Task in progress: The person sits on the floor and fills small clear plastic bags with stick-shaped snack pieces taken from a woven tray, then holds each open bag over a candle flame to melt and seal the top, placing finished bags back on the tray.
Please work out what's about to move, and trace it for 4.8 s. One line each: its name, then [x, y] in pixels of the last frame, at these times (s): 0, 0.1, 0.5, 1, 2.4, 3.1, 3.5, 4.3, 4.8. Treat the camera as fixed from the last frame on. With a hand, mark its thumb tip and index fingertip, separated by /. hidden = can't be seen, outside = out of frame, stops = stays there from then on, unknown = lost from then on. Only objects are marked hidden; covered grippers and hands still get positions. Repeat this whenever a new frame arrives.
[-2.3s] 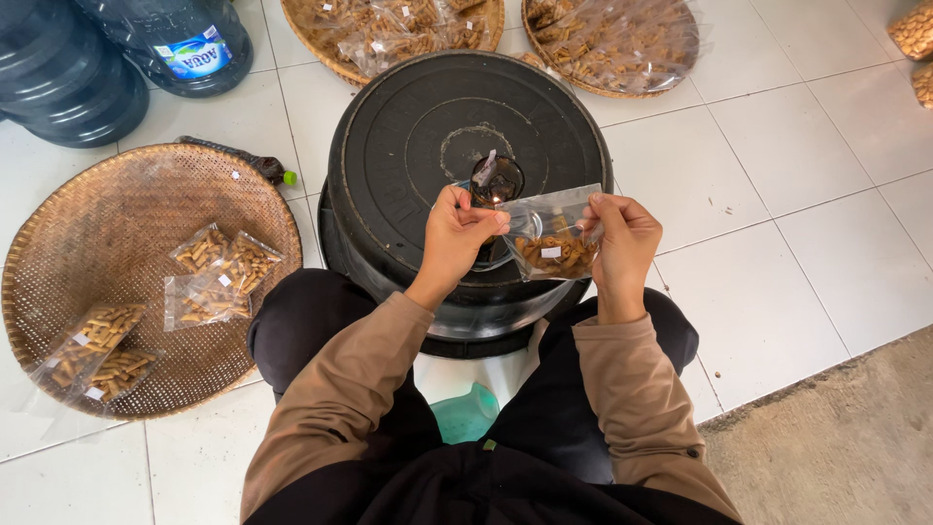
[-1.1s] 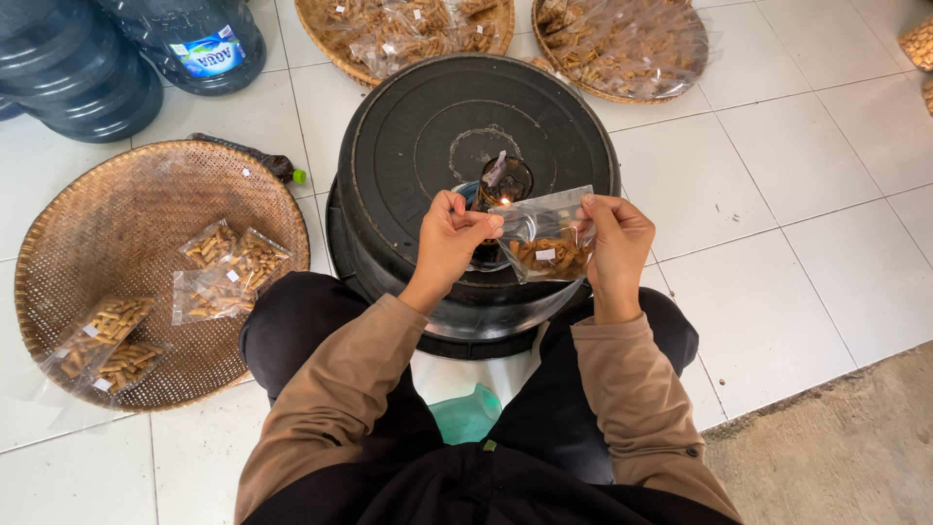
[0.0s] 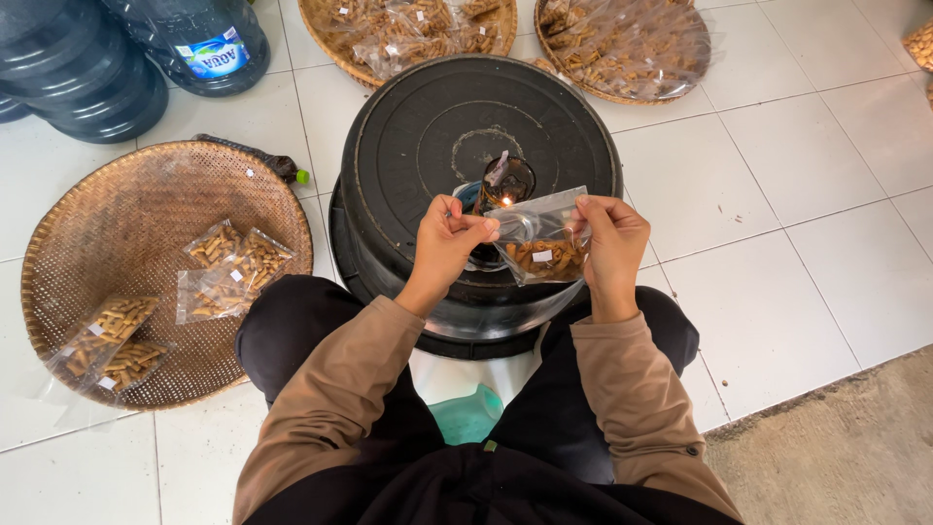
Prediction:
clear bag of snack sticks: [541, 242] [541, 242] [549, 241] [550, 240] [536, 239] [524, 243] [523, 243] [513, 246] [506, 248]
left hand: [488, 217]/[459, 213] [489, 216]/[459, 212] [498, 213]/[469, 208] [498, 213]/[471, 208] [483, 215]/[460, 210] [472, 221]/[457, 212] [471, 223]/[458, 213] [471, 228]/[455, 212] [463, 231]/[449, 214]
right hand: [585, 197]/[580, 200] [585, 198]/[580, 200] [594, 197]/[589, 199] [597, 196]/[591, 198] [579, 194]/[573, 197] [566, 199]/[562, 202] [564, 199]/[560, 202] [553, 203]/[548, 207] [544, 205]/[540, 209]

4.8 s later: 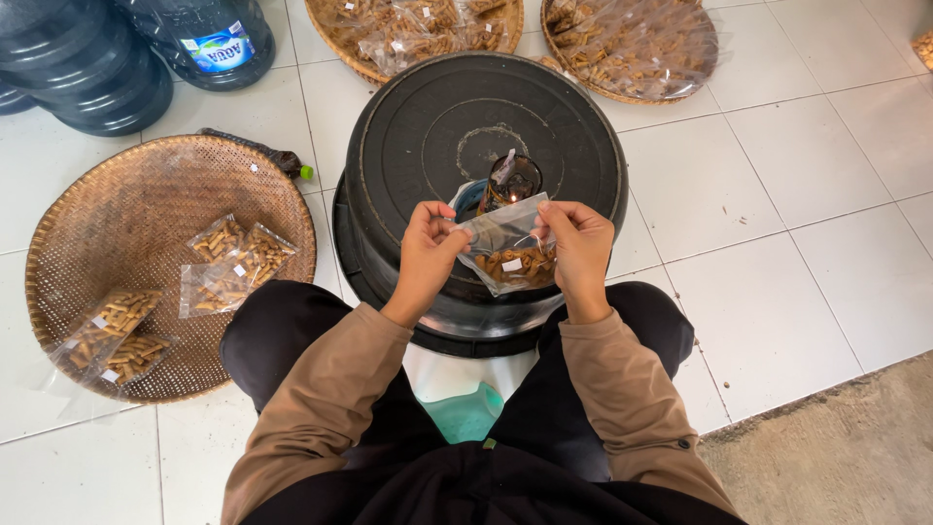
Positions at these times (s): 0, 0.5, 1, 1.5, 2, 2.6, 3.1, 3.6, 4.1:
clear bag of snack sticks: [509, 248] [501, 252] [493, 258] [498, 254] [514, 249] [532, 244] [541, 241] [562, 254] [539, 323]
left hand: [467, 230]/[453, 213] [459, 234]/[447, 215] [451, 237]/[436, 216] [457, 234]/[439, 212] [473, 224]/[453, 204] [496, 216]/[472, 199] [505, 211]/[478, 194] [527, 232]/[494, 207] [497, 285]/[481, 260]
right hand: [548, 206]/[543, 210] [537, 210]/[534, 213] [528, 214]/[525, 219] [537, 213]/[533, 217] [555, 206]/[551, 211] [577, 201]/[574, 204] [587, 199]/[582, 202] [615, 222]/[609, 222] [609, 291]/[599, 290]

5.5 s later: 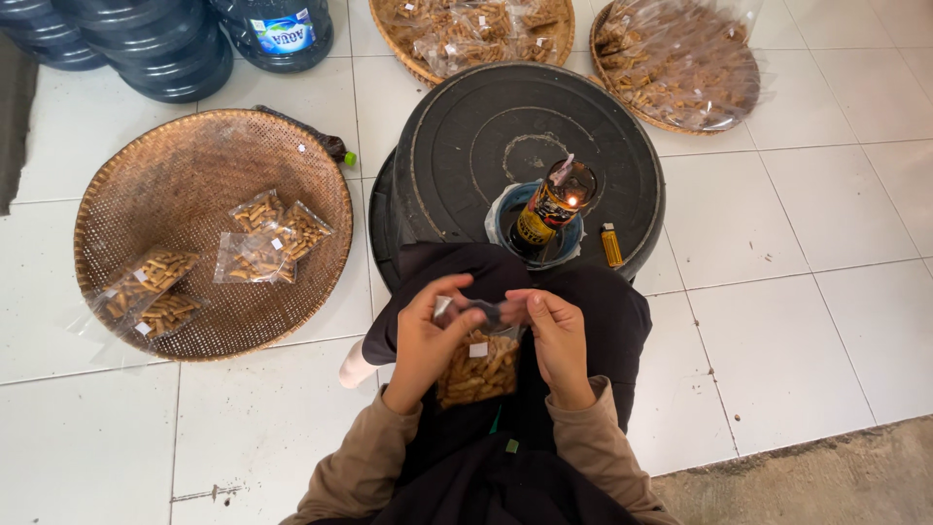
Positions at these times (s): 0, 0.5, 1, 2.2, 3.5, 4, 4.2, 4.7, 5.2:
clear bag of snack sticks: [478, 357] [447, 351] [285, 257] [292, 223] stops
clear bag of snack sticks: [153, 276] [153, 276] [153, 276] [222, 345] [526, 304] [546, 330] [511, 341] [528, 344] [505, 332]
large round woven tray: [213, 235] [213, 235] [213, 235] [205, 277] stops
left hand: [470, 310]/[462, 286] [373, 291]/[406, 285] [225, 282]/[255, 272] [217, 354]/[207, 361] [499, 273]/[493, 250] [512, 294]/[527, 268] [498, 283]/[512, 248] [507, 298]/[515, 266] [477, 274]/[510, 253]
right hand: [533, 295]/[509, 293] [512, 311]/[501, 307] [551, 300]/[537, 299] [555, 296]/[541, 296] [497, 351]/[496, 315] [583, 313]/[539, 277] [545, 324]/[511, 288] [546, 314]/[520, 283] [553, 334]/[525, 286]

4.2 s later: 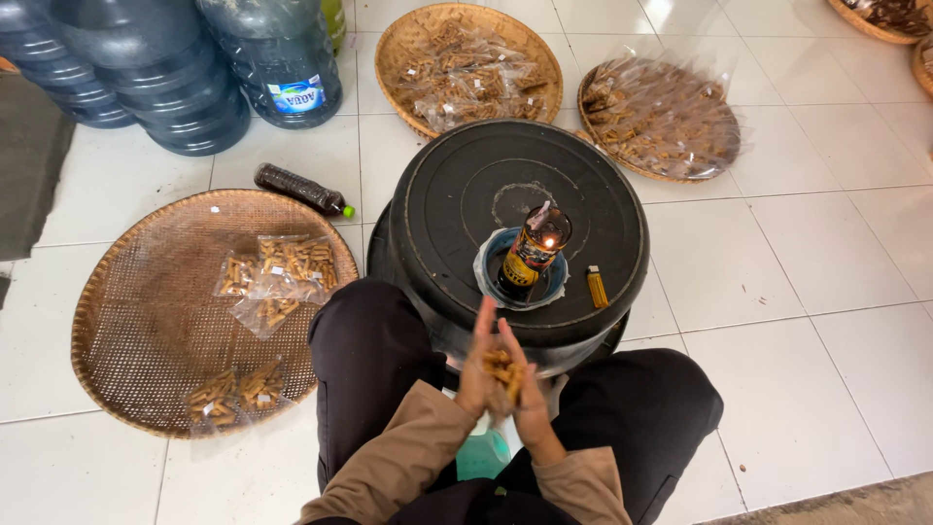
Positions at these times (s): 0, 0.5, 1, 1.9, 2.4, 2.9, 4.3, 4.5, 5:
clear bag of snack sticks: [501, 376] [519, 379] [497, 367] [506, 337] [511, 391] [497, 368] [511, 391] [512, 388] [511, 382]
left hand: [490, 320]/[504, 287] [499, 335]/[508, 304] [470, 312]/[503, 292] [506, 371]/[523, 336] [496, 372]/[514, 359] [481, 354]/[488, 343] [498, 360]/[501, 321] [498, 346]/[496, 324] [493, 331]/[493, 325]
right hand: [536, 360]/[504, 326] [538, 351]/[513, 322] [543, 370]/[517, 323] [532, 370]/[546, 329] [548, 360]/[538, 362] [551, 375]/[582, 351] [543, 366]/[545, 330] [547, 353]/[545, 334] [543, 341]/[543, 335]

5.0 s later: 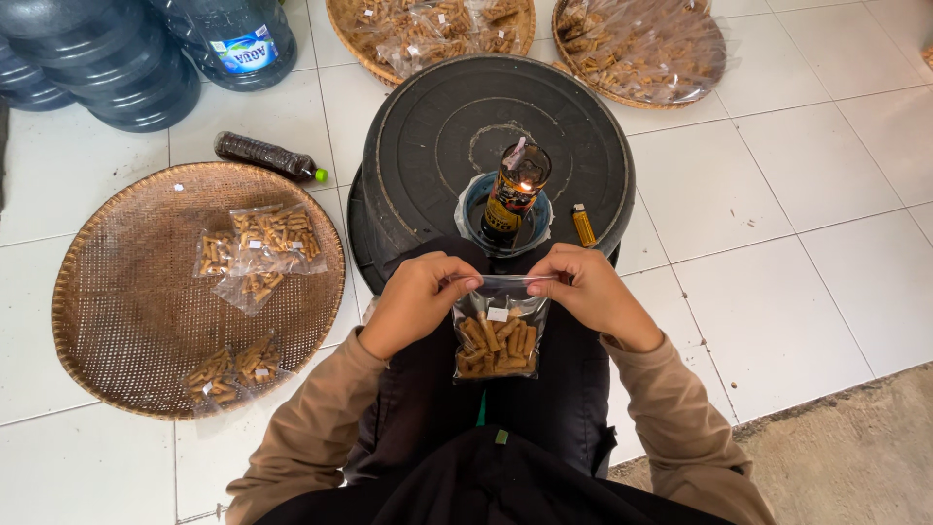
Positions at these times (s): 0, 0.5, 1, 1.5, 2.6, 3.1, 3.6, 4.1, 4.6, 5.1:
clear bag of snack sticks: [497, 332] [496, 340] [495, 350] [491, 363] [495, 382] [495, 392] [526, 342] [539, 298] [533, 285] [513, 268]
left hand: [475, 283]/[475, 277] [499, 284]/[497, 281] [493, 294]/[489, 291] [485, 309]/[481, 308] [466, 362]/[464, 356] [448, 401]/[448, 390] [535, 328]/[522, 319] [541, 287]/[530, 288] [529, 267]/[520, 278] [506, 242]/[506, 254]
right hand: [528, 288]/[528, 282] [521, 297]/[520, 289] [501, 294]/[499, 292] [494, 310]/[493, 309] [507, 360]/[512, 360] [524, 390]/[528, 390] [548, 327]/[544, 316] [575, 282]/[577, 278] [572, 252]/[572, 259] [548, 234]/[534, 234]

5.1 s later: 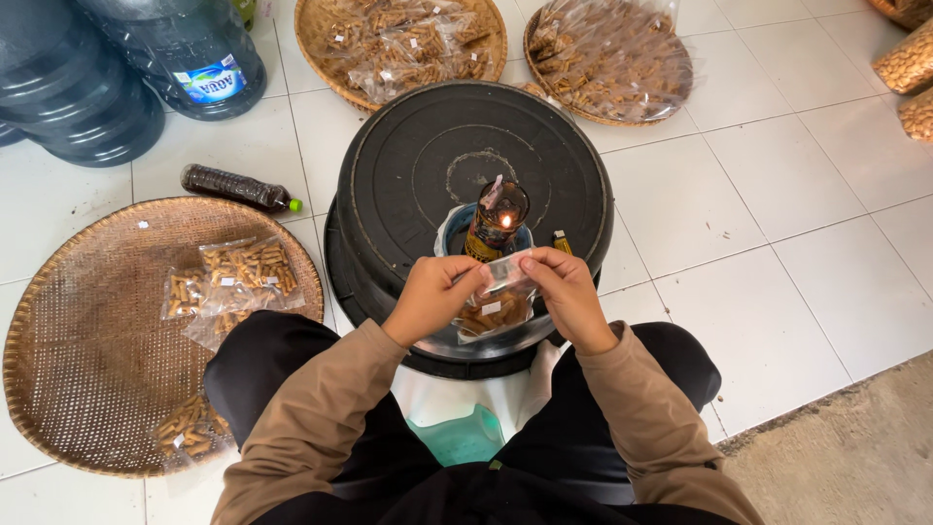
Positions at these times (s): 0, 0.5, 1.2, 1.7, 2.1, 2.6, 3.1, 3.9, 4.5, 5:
clear bag of snack sticks: [496, 298] [484, 289] [486, 288] [491, 284] [493, 283] [499, 280] [504, 275] [513, 269] [521, 266] [528, 265]
left hand: [487, 272]/[487, 284] [470, 265]/[473, 266] [470, 263]/[473, 266] [473, 259]/[477, 262] [476, 258]/[480, 261] [481, 253]/[483, 260] [484, 249]/[487, 254] [487, 245]/[491, 248] [491, 242]/[493, 243] [490, 247]/[465, 233]
right hand: [529, 261]/[515, 262] [515, 251]/[507, 253] [514, 248]/[511, 250] [517, 246]/[515, 248] [519, 244]/[518, 245] [527, 242]/[525, 242] [532, 237]/[529, 238] [542, 232]/[540, 235] [553, 227]/[550, 229] [560, 227]/[558, 229]

